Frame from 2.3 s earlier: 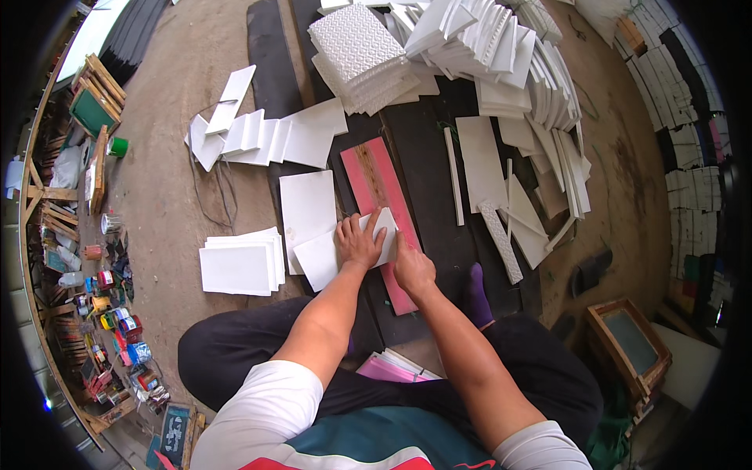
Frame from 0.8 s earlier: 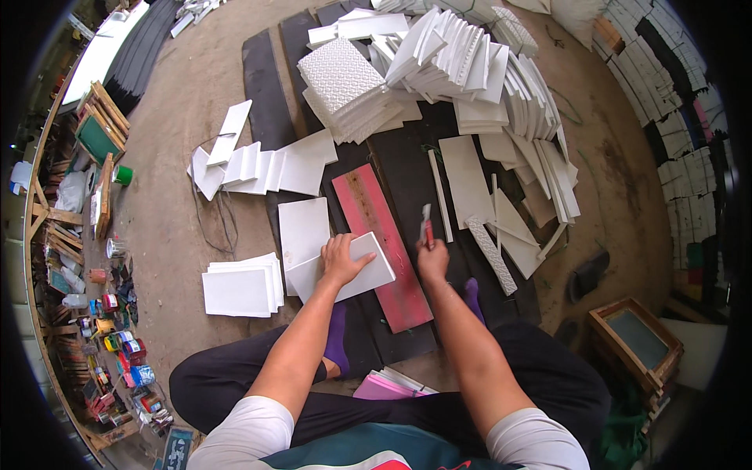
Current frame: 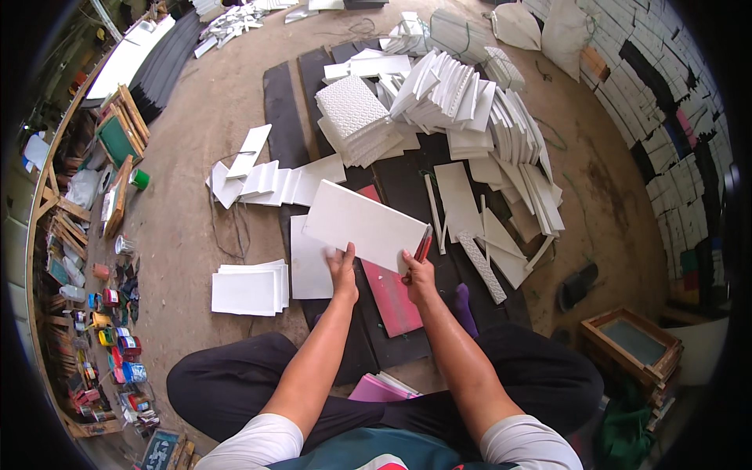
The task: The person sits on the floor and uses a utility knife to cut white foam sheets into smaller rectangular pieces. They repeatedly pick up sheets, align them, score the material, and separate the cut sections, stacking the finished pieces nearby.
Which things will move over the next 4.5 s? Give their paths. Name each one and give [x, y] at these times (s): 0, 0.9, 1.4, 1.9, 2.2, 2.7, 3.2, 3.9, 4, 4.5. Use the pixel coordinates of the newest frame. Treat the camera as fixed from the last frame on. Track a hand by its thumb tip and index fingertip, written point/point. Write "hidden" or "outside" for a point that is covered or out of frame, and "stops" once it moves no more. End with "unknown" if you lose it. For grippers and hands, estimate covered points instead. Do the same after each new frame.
red utility knife: [423, 247] [408, 240] [396, 239] [339, 262] [348, 265] [386, 251] [415, 245] [444, 220] [438, 219] [436, 220]
white foam sheet: [365, 227] [374, 242] [368, 248] [317, 277] [326, 280] [359, 259] [387, 249] [410, 227] [403, 237] [401, 226]
white foam sheet: hidden [359, 248] [296, 261] [245, 296] [254, 292] [246, 292] stops
white foam sheet: [310, 258] [310, 258] [310, 258] [310, 258] [310, 258] [310, 258] [318, 253] [339, 261] [338, 289] [359, 267]
left hand: [349, 243]/[330, 242] [343, 240]/[357, 252] [284, 265]/[282, 270] [238, 310]/[244, 308] [245, 305]/[250, 311] [321, 255]/[299, 241] [313, 242]/[304, 243] [319, 254]/[331, 236] [309, 245]/[334, 238] [334, 227]/[349, 224]
right hand: [400, 251]/[405, 257] [397, 240]/[400, 243] [388, 247]/[391, 256] [333, 267]/[339, 271] [341, 271]/[348, 277] [381, 257]/[384, 259] [403, 250]/[404, 255] [421, 230]/[422, 223] [416, 235]/[418, 226] [414, 229]/[427, 211]

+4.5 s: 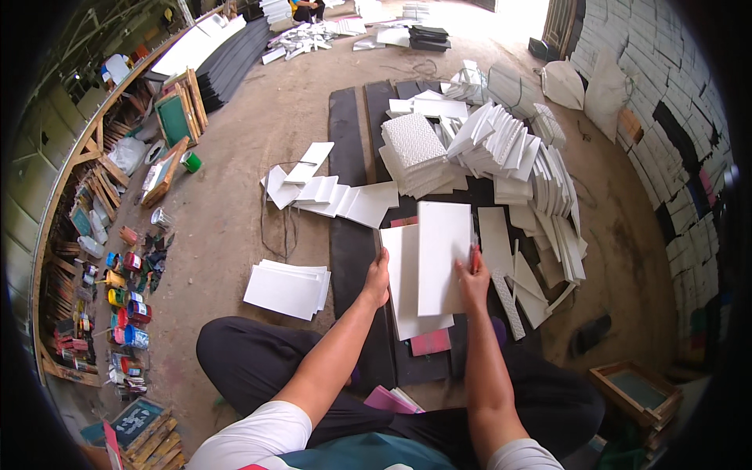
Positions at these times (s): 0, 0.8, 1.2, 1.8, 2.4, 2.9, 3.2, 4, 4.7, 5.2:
red utility knife: [476, 257] [438, 272] [437, 276] [446, 297] [440, 315] [440, 292] [421, 261] [421, 264] [420, 263] [425, 287]
white foam sheet: [444, 258] [421, 275] [418, 280] [407, 283] [412, 298] [413, 301] [416, 303] [416, 302] [415, 303] [404, 293]
left hand: [386, 247]/[398, 249] [386, 251]/[399, 249] [382, 254]/[399, 252] [379, 257]/[386, 262] [392, 271]/[382, 273] [395, 276]/[383, 274] [398, 278]/[387, 275] [399, 279]/[388, 271] [399, 280]/[388, 274] [388, 272]/[375, 267]
right hand: [455, 263]/[469, 248] [437, 283]/[448, 260] [435, 286]/[445, 264] [440, 299]/[447, 292] [436, 321]/[441, 312] [440, 298]/[444, 286] [417, 269]/[425, 256] [420, 268]/[427, 259] [420, 267]/[428, 259] [423, 294]/[431, 287]

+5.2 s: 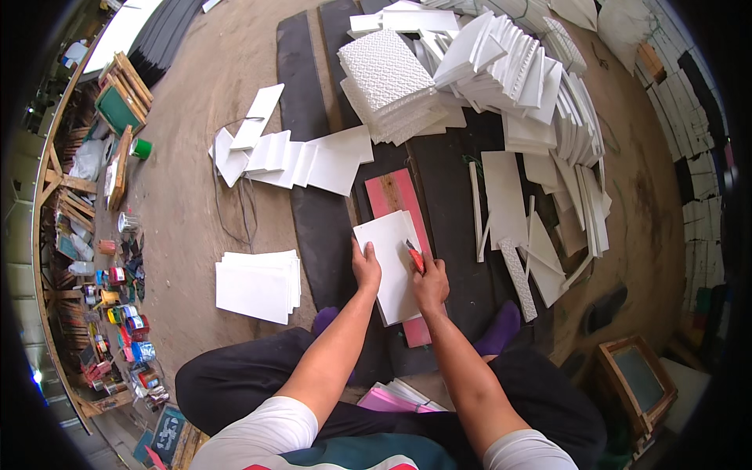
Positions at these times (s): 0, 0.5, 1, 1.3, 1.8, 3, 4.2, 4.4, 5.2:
red utility knife: [416, 257] [423, 283] [423, 283] [426, 281] [426, 285] [424, 284] [418, 257] [417, 258] [435, 239]
white foam sheet: [391, 267] [393, 265] [395, 263] [398, 262] [402, 262] [405, 258] [401, 261] [398, 264] [404, 265]
left hand: [369, 242]/[353, 235] [371, 239]/[359, 231] [371, 238]/[366, 232] [379, 244]/[373, 241] [384, 243]/[373, 236] [393, 284]/[377, 271] [389, 285]/[371, 266] [388, 249]/[385, 226] [411, 246]/[406, 219]
right hand: [414, 267]/[424, 256] [423, 298]/[431, 280] [422, 291]/[436, 275] [423, 287]/[443, 275] [423, 292]/[441, 278] [421, 291]/[435, 277] [414, 267]/[424, 248] [413, 268]/[423, 248] [434, 251]/[438, 249]

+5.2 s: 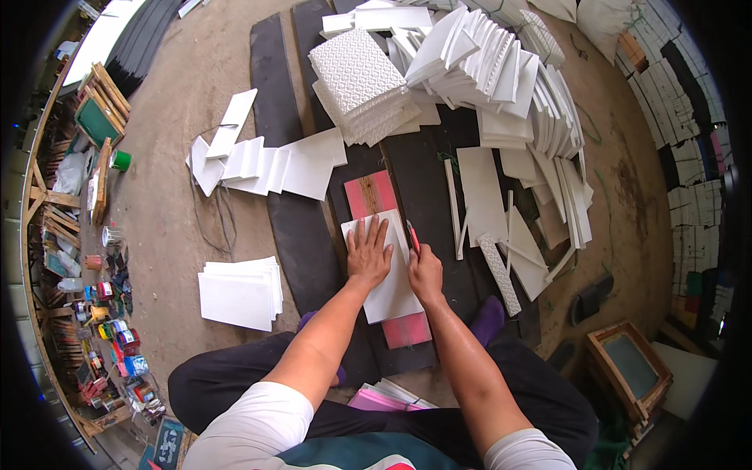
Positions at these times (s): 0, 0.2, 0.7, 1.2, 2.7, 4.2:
red utility knife: [414, 239] [406, 229] [398, 223] [395, 219] [406, 259] [422, 317]
right hand: [412, 251]/[417, 249] [404, 239]/[412, 239] [396, 240]/[406, 235] [393, 225]/[401, 230] [409, 273]/[413, 272] [425, 334]/[428, 331]

